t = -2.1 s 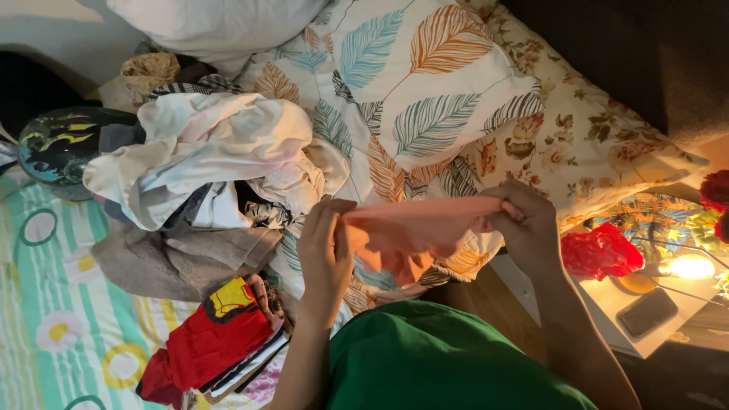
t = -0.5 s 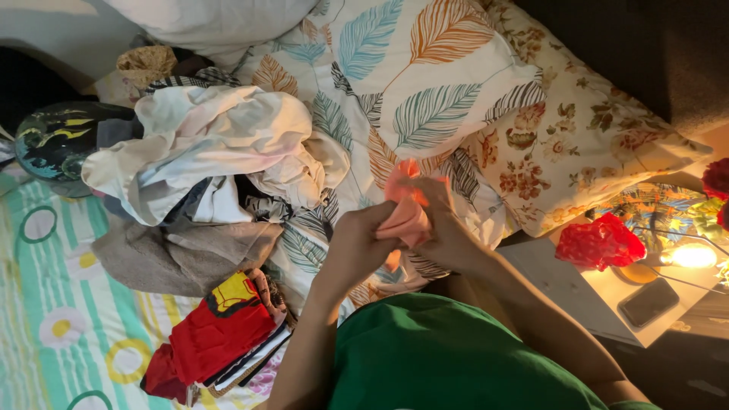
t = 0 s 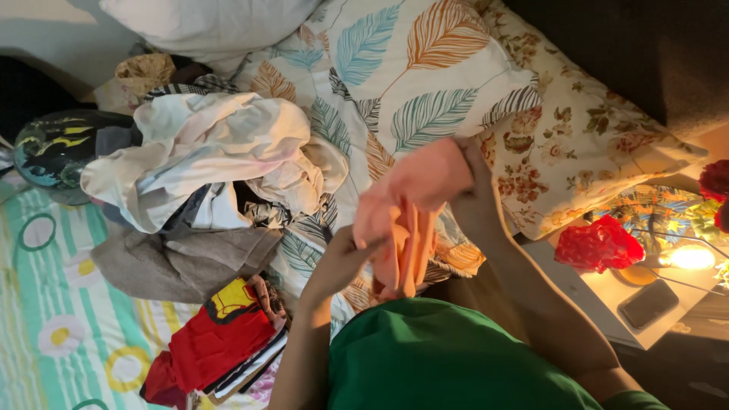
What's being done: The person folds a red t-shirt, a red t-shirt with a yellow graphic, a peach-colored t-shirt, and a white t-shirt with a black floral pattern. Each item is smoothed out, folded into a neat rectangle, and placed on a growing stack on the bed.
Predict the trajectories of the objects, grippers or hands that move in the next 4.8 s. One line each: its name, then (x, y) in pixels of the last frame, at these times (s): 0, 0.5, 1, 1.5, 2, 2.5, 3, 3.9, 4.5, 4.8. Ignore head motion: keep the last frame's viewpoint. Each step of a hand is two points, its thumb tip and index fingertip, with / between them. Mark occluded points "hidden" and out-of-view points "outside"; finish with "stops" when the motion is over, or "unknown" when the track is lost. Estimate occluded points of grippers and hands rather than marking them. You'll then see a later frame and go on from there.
peach t-shirt: (408, 211) (366, 229) (405, 234) (375, 229) (391, 240) (395, 242) (402, 212) (394, 192) (403, 237) (401, 219)
left hand: (392, 249)/(392, 236) (355, 201)/(364, 196) (411, 250)/(401, 196) (364, 212)/(359, 200) (386, 243)/(370, 199) (333, 236)/(326, 232) (287, 232)/(287, 223) (288, 212)/(286, 208) (343, 290)/(341, 292) (340, 241)/(345, 232)
right hand: (440, 178)/(444, 152) (408, 257)/(409, 234) (402, 217)/(404, 223) (407, 251)/(408, 241) (407, 242)/(405, 232) (453, 208)/(445, 200) (522, 179)/(517, 172) (529, 200)/(538, 209) (476, 276)/(472, 268) (483, 247)/(485, 244)

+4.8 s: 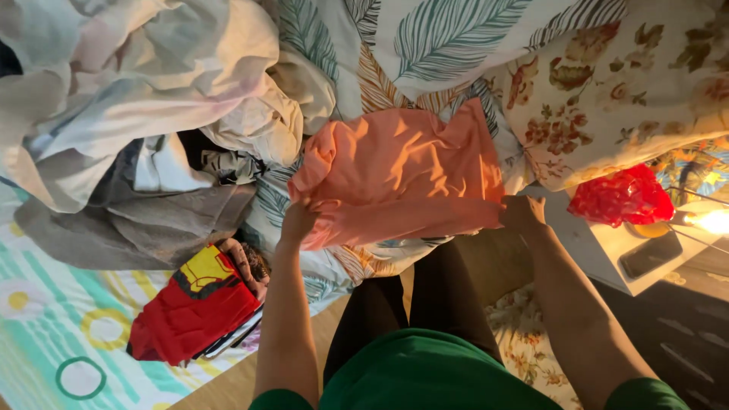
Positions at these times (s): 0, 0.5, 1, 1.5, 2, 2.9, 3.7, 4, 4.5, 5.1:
peach t-shirt: (401, 179) (398, 176) (395, 178) (398, 176) (393, 182) (388, 182) (383, 183) (380, 186) (373, 188) (368, 180)
left hand: (322, 207)/(328, 195) (318, 224)/(291, 228) (315, 227)/(301, 228) (325, 221)/(311, 210) (375, 223)/(361, 204) (390, 210)/(384, 204) (358, 226)/(351, 216) (293, 257)/(282, 256) (288, 254)/(286, 252) (289, 224)/(277, 228)
right hand: (498, 217)/(500, 212) (488, 212)/(491, 199) (484, 193)/(494, 195) (431, 219)/(439, 201) (447, 217)/(449, 200) (515, 195)/(513, 200) (389, 240)/(384, 223) (365, 247)/(360, 225) (342, 256)/(333, 235) (326, 206)/(333, 201)

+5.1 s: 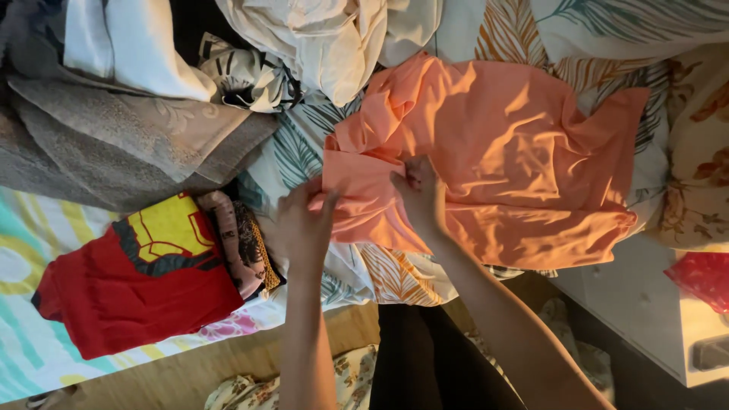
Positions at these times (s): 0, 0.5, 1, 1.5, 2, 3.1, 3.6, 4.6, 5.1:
peach t-shirt: (484, 163) (479, 160) (483, 163) (479, 170) (490, 170) (510, 151) (522, 144) (500, 176) (510, 187)
left hand: (340, 190)/(317, 187) (325, 182)/(315, 169) (313, 213)/(322, 208) (326, 205)/(306, 185) (369, 215)/(360, 187) (502, 142)/(500, 106) (399, 72)/(364, 59) (381, 157)/(364, 137) (357, 174)/(361, 167)
right hand: (395, 174)/(406, 170) (396, 205)/(402, 197) (393, 235)/(389, 224) (395, 225)/(404, 217) (415, 233)/(416, 219) (526, 151)/(531, 126) (665, 113)/(689, 59) (535, 205)/(542, 183) (447, 188)/(449, 163)

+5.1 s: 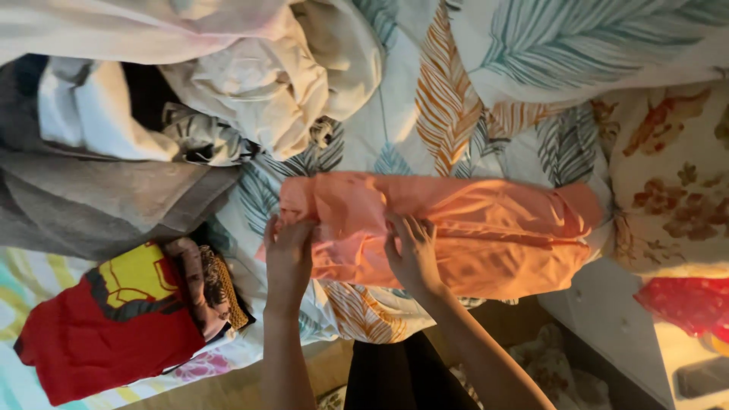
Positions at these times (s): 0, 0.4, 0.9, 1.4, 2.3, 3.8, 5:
peach t-shirt: (444, 233) (435, 235) (429, 229) (436, 229) (434, 227) (428, 238) (421, 237)
left hand: (306, 233)/(310, 226) (289, 197)/(276, 175) (299, 181)/(289, 180) (321, 183)/(308, 172) (320, 181)/(312, 159) (358, 199)/(343, 173) (566, 287)/(571, 265)
right hand: (392, 237)/(389, 216) (371, 219)/(379, 188) (368, 206)/(376, 184) (369, 199)/(375, 187) (373, 190)/(381, 185) (578, 220)/(584, 219) (593, 237)/(604, 228)

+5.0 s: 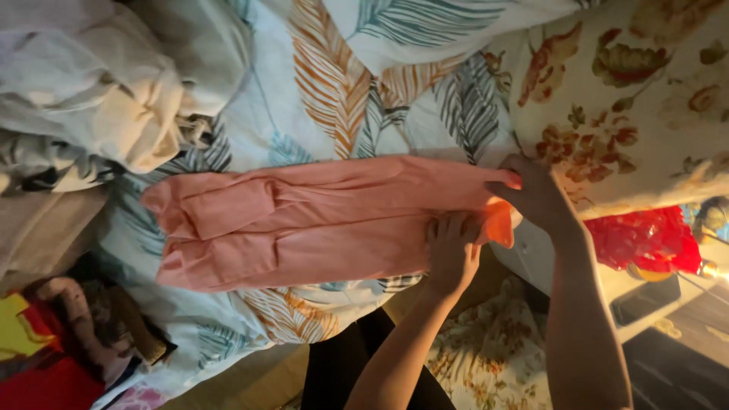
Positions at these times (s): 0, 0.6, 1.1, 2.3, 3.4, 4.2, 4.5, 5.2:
peach t-shirt: (330, 222) (249, 250) (229, 243) (305, 110) (324, 174) (298, 389) outside outside
left hand: (477, 241)/(477, 219) (200, 313)/(210, 302) (197, 260)/(160, 246) (216, 222)/(216, 209) (274, 186)/(261, 187) outside/(200, 401) outside outside
right hand: (492, 187)/(501, 176) (203, 216)/(211, 204) (271, 272)/(263, 242) (374, 225)/(372, 211) (368, 180)/(367, 161) (406, 364)/(393, 350) outside outside

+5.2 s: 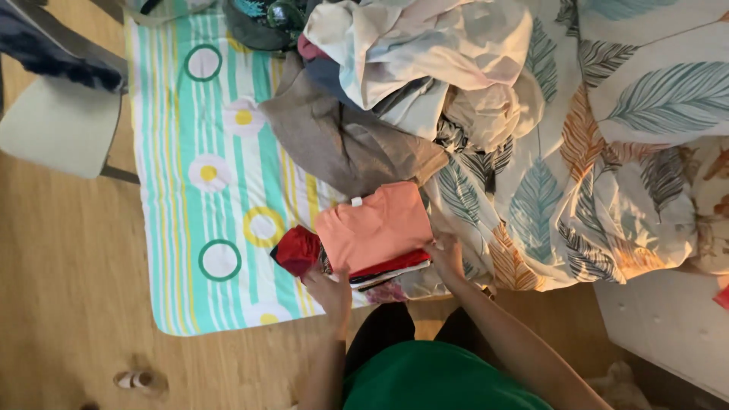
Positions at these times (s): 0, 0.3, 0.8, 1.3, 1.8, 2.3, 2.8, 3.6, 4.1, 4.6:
peach t-shirt: (375, 228) (372, 214) (364, 202) (369, 209) (365, 220) stops
white t-shirt with black floral pattern: (467, 150) (467, 150) (467, 150) (467, 150) (448, 138) (552, 192) (603, 225) (638, 219) (700, 244) (611, 267)
left hand: (341, 269)/(316, 267) (360, 218)/(341, 195) (372, 225)/(362, 202) (370, 220)/(362, 198) (430, 211)/(412, 189) (526, 216)/(521, 176) (673, 219)/(700, 199) (581, 157)/(588, 150) (596, 229)/(620, 204) (606, 231)/(646, 211)
right hand: (425, 245)/(427, 236) (387, 223)/(389, 197) (375, 238)/(381, 209) (422, 204)/(424, 183) (450, 161)/(450, 150) (631, 257)/(668, 254) (572, 249)/(582, 222) outside outside (695, 262)/(708, 248)

